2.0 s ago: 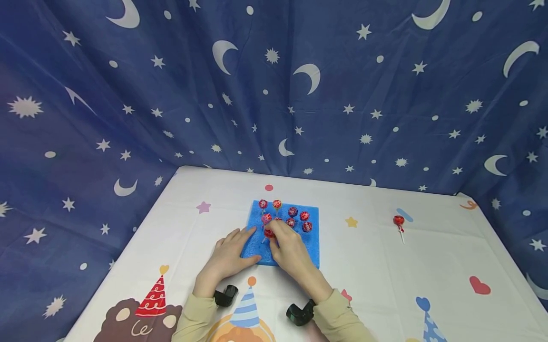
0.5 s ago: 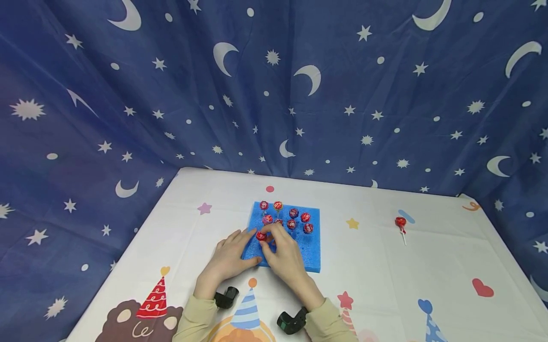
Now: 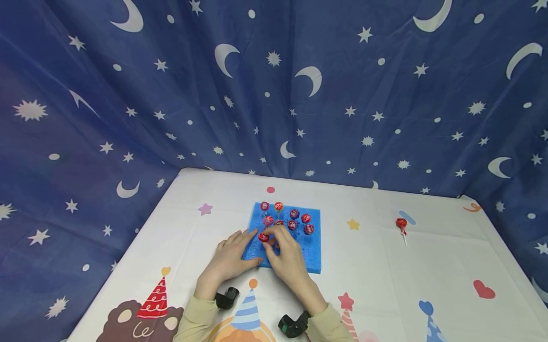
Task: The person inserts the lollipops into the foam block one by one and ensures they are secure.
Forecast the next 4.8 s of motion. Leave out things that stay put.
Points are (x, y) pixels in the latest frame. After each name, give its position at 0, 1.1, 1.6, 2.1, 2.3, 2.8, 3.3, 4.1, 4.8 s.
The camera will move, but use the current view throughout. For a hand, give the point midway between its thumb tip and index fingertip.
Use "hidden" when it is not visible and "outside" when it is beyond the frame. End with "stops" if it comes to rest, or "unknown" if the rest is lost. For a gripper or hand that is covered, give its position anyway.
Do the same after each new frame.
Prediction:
right hand: (263, 238) (289, 236) (299, 233) (324, 225) (336, 223) (352, 222) (368, 224) (393, 223) (407, 219)

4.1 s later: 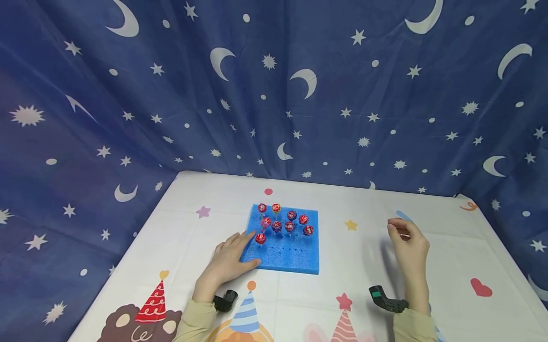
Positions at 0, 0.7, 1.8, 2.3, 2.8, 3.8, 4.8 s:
right hand: (389, 223) (404, 218) (394, 222) (395, 221) (396, 220) (394, 221) (390, 221)

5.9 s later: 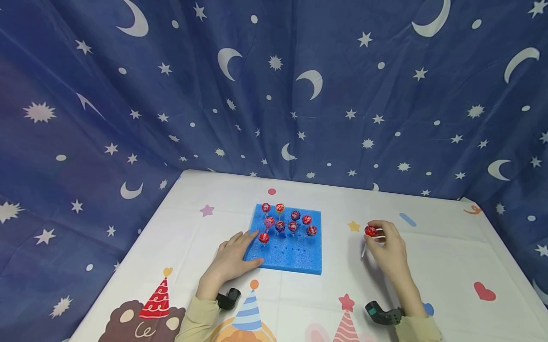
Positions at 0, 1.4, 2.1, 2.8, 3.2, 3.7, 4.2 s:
red wrapped lollipop: (370, 233) (330, 238) (304, 240) (291, 243) (288, 243) (281, 239) hidden
right hand: (368, 230) (329, 237) (300, 240) (288, 243) (284, 244) (277, 239) unknown

